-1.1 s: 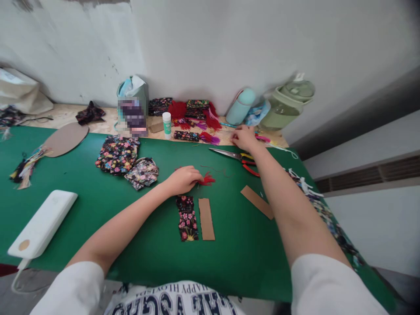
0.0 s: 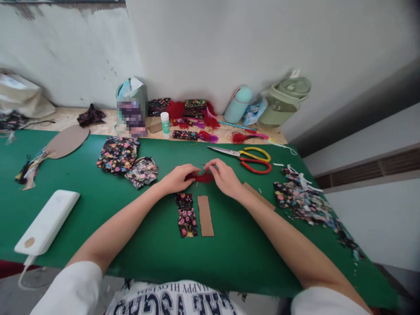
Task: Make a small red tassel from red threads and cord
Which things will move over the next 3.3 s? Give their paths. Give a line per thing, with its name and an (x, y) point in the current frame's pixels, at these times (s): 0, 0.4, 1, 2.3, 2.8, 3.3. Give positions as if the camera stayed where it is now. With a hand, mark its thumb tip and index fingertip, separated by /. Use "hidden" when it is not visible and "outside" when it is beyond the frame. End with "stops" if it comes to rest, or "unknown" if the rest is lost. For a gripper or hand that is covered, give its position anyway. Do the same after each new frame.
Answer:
red thread bundle: (201, 178) (195, 177) (190, 177) (191, 179) (198, 180) (198, 179)
black floral fabric strip: (187, 215) (187, 215) (189, 226) stops
brown cardboard strip: (205, 216) (205, 216) (207, 219) (205, 231) stops
left hand: (192, 178)/(201, 173) (189, 178)/(195, 175) (197, 219)/(209, 208) (188, 178)/(192, 177) stops
right hand: (210, 166)/(207, 168) (201, 176)/(198, 180) (201, 177)/(196, 180) (195, 184)/(197, 186) (247, 173)/(248, 180) (304, 173)/(294, 177)

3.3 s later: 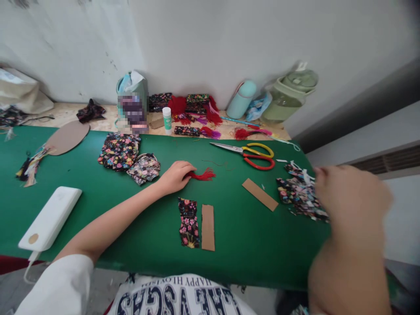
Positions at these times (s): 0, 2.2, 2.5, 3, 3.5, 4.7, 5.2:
red thread bundle: (200, 176) (202, 177) (200, 178) (200, 188) stops
thin red cord: (214, 163) hidden hidden hidden (204, 167) stops
left hand: (189, 175)/(196, 172) (190, 178)/(199, 176) (190, 179)/(197, 167) (192, 185)/(199, 179) (204, 169)/(202, 162) (201, 164)/(198, 160) (201, 165)/(199, 162)

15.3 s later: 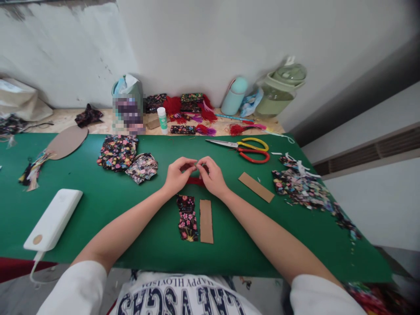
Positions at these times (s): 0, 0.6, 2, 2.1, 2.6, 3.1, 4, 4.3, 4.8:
left hand: (196, 167)/(197, 164) (197, 167)/(195, 164) (196, 165)/(189, 159) stops

